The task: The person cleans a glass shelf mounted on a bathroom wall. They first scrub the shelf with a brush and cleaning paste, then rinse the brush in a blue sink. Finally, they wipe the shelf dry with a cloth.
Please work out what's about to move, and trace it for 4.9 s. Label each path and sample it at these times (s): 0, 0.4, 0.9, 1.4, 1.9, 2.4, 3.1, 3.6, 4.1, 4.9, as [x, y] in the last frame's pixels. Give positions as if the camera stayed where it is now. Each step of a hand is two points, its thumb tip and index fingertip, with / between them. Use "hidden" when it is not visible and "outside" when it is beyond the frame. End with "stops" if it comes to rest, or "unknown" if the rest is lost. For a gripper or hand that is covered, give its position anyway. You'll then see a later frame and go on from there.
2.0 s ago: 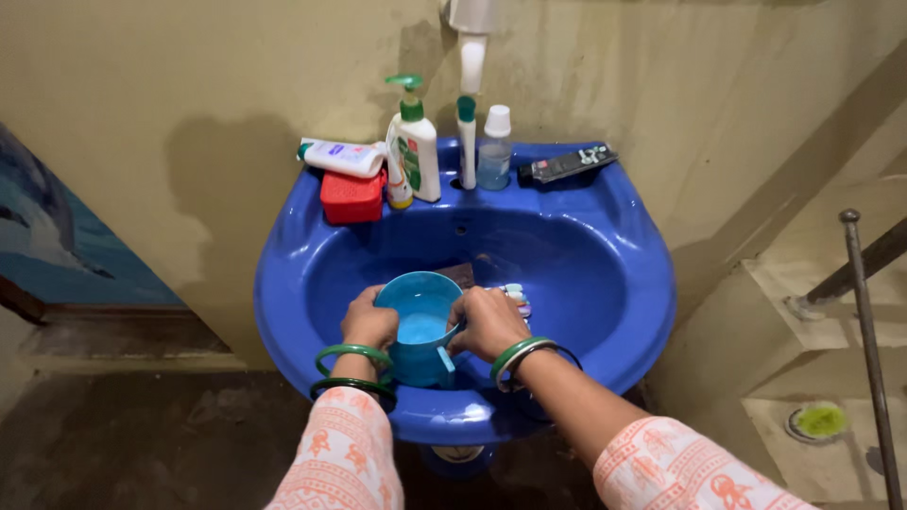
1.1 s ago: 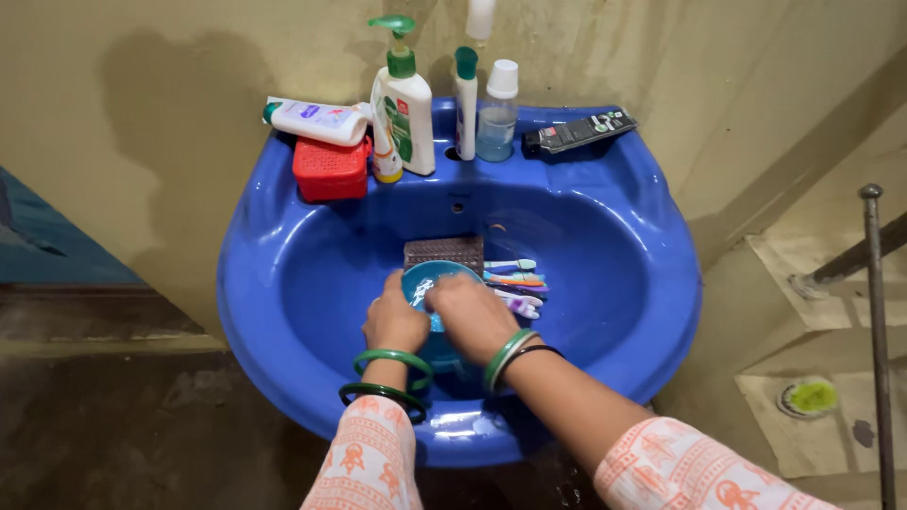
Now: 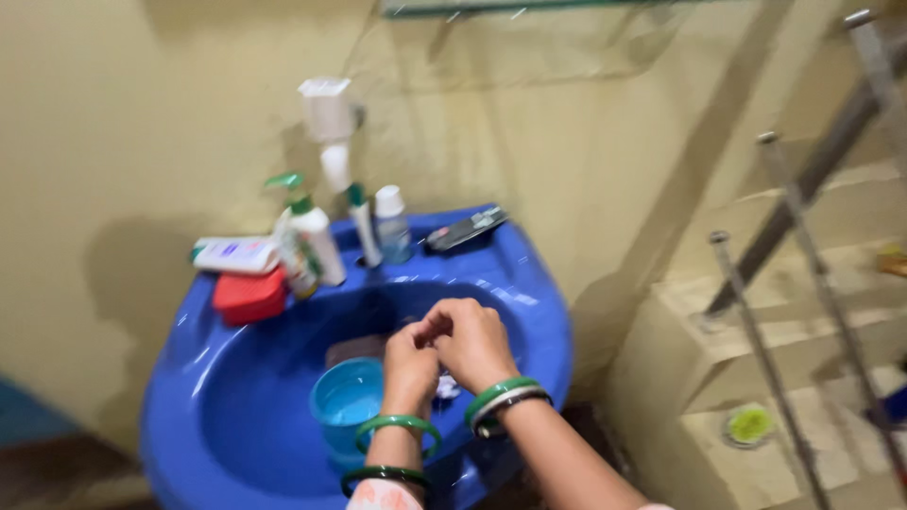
white oval scrub brush with green and white bristles: [748, 425] [748, 425] [748, 425] [748, 425] [748, 425] [748, 425] [737, 398] [712, 396] [700, 326] outside
left hand: [438, 344]/[447, 321] [656, 313]/[654, 304] outside outside outside [800, 301]/[765, 282] [709, 354]/[685, 341] [701, 358]/[672, 345] [736, 289]/[693, 292] outside
right hand: [436, 336]/[424, 328] [676, 304]/[676, 300] outside outside outside [815, 298]/[810, 291] [720, 388]/[755, 368] [703, 382]/[724, 375] [718, 302]/[712, 303] outside

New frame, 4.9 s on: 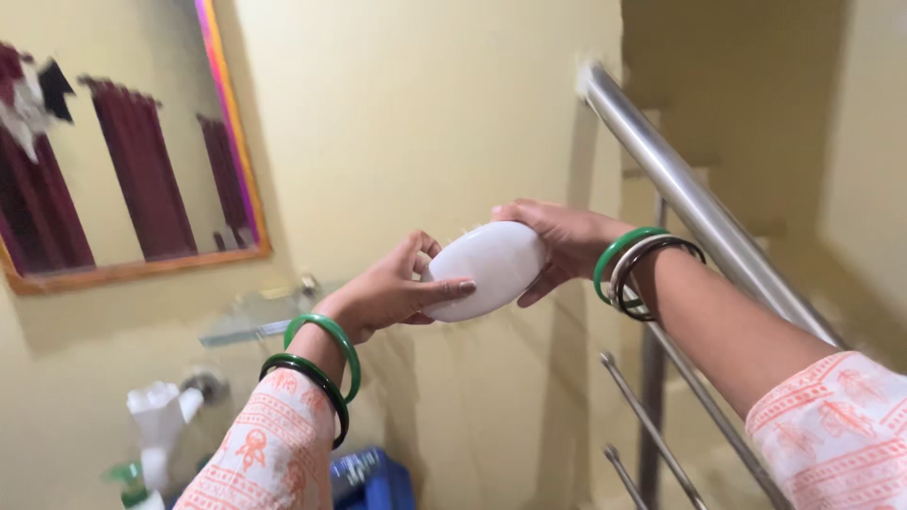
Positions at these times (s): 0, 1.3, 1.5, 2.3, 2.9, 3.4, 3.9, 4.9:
white oval scrub brush with green and white bristles: [485, 269] [448, 262] [427, 261] [425, 257] [423, 261] [422, 262] [441, 259] [396, 271]
left hand: [470, 286]/[443, 261] [413, 311]/[373, 288] [427, 305]/[381, 290] [432, 303]/[402, 295] [431, 306]/[406, 290] [427, 305]/[404, 287] [411, 304]/[389, 287] [266, 328]/[267, 312]
right hand: [499, 213]/[491, 236] [439, 281]/[447, 253] [417, 280]/[426, 251] [422, 280]/[426, 252] [423, 283]/[425, 255] [420, 286]/[421, 253] [437, 278]/[441, 247] [385, 291]/[388, 264]

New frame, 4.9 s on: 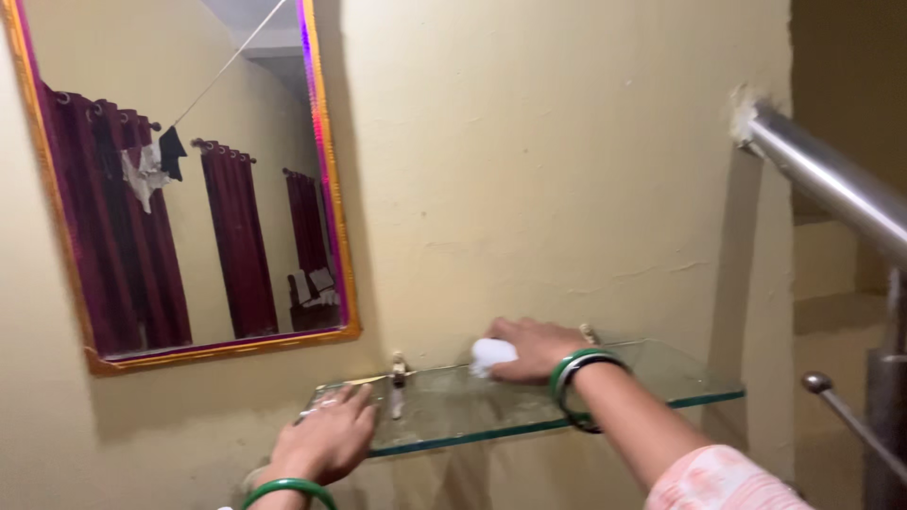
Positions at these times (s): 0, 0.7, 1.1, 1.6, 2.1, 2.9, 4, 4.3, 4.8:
white oval scrub brush with green and white bristles: [506, 356] [421, 378] [418, 382] [406, 388] [415, 378] [385, 363] [355, 407] [427, 394] [453, 375]
left hand: [365, 409]/[363, 386] [384, 412]/[347, 364] [375, 413]/[348, 363] [361, 409]/[367, 400] [344, 399]/[334, 399] [329, 403]/[329, 394] [261, 372]/[317, 400] [314, 396]/[303, 411] [385, 406]/[370, 396]
right hand: [490, 374]/[489, 338] [412, 397]/[407, 359] [406, 401]/[397, 362] [399, 411]/[385, 370] [399, 402]/[388, 374] [367, 384]/[372, 351] [342, 435]/[321, 396] [414, 423]/[394, 377] [441, 384]/[455, 361]

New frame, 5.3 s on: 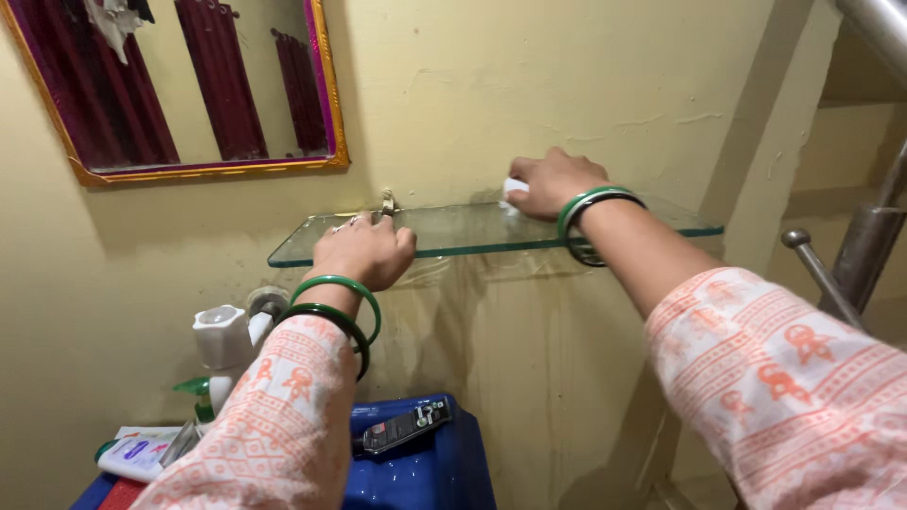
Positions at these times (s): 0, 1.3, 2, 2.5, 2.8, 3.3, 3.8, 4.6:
white oval scrub brush with green and white bristles: [529, 193] [422, 210] [394, 204] [400, 208] [502, 202] [491, 206] [551, 203] [462, 202]
left hand: [398, 231]/[383, 228] [367, 205]/[360, 221] [367, 192]/[339, 194] [386, 201]/[351, 218] [396, 230]/[358, 223] [465, 230]/[449, 238] [528, 248]/[467, 219] [515, 244]/[425, 167]
right hand: [509, 196]/[512, 177] [404, 218]/[406, 193] [367, 207]/[371, 186] [380, 220]/[374, 194] [484, 213]/[478, 189] [478, 222]/[472, 194] [533, 216]/[532, 191] [441, 209]/[436, 191]

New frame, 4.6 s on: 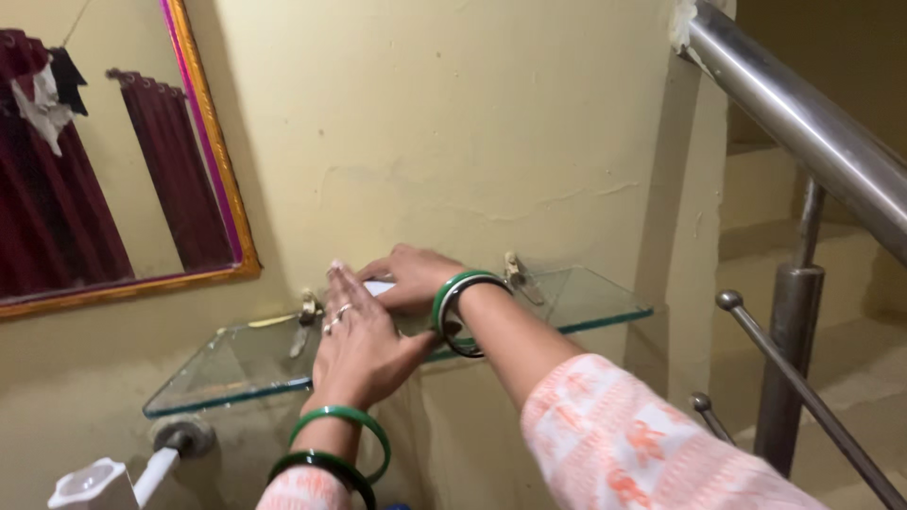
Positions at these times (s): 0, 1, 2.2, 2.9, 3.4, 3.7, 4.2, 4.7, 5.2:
white oval scrub brush with green and white bristles: [388, 290] [529, 279] [576, 265] [520, 279] [532, 289] [383, 304] [475, 282] [262, 333] [274, 311]
left hand: [444, 334]/[343, 261] [513, 310]/[467, 286] [501, 295]/[490, 300] [502, 330]/[476, 291] [353, 344]/[366, 303] [330, 338]/[353, 315] [310, 370]/[315, 327] [237, 351]/[255, 342] [247, 341]/[265, 364]
right hand: [364, 302]/[362, 280] [527, 298]/[505, 261] [559, 279]/[554, 253] [512, 300]/[501, 252] [554, 333]/[499, 257] [404, 358]/[357, 279] [447, 297]/[455, 270] [253, 355]/[238, 313] [275, 331]/[251, 301]

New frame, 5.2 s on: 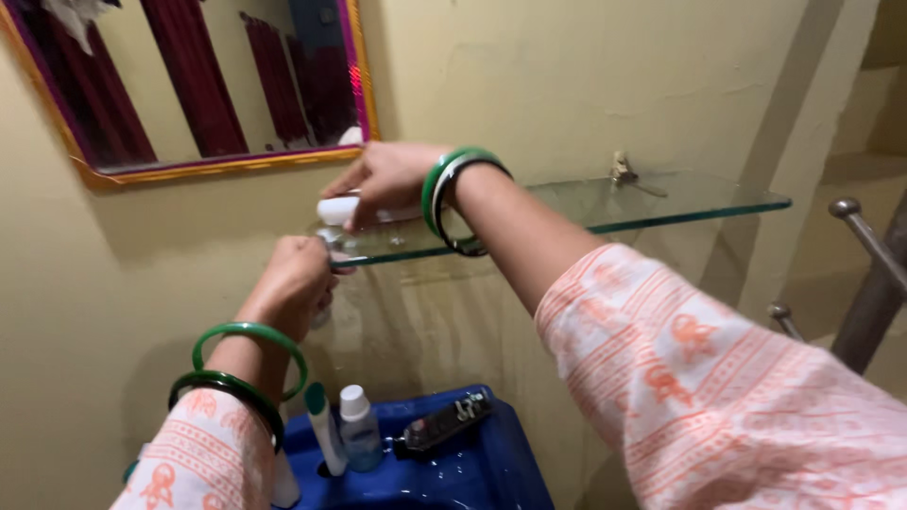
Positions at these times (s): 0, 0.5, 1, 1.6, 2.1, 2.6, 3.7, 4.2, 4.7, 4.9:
white oval scrub brush with green and white bristles: [354, 211] [345, 205] [402, 212] [511, 185] [542, 169] [397, 189] [606, 183] [656, 164] [625, 165] [645, 159]
left hand: [323, 243]/[342, 267] [308, 239]/[318, 273] [295, 234]/[281, 252] [400, 222]/[384, 220] [399, 231]/[372, 214] [416, 233]/[384, 211] [533, 218]/[504, 201] [613, 200]/[585, 184] [639, 204]/[594, 182] [646, 209]/[591, 179]
right hand: [357, 230]/[330, 200] [338, 230]/[321, 192] [408, 243]/[368, 196] [491, 201]/[479, 178] [516, 181]/[521, 164] [383, 204]/[385, 184] [595, 198]/[572, 165] [648, 175]/[630, 161] [623, 181]/[610, 163] [638, 172]/[632, 149]

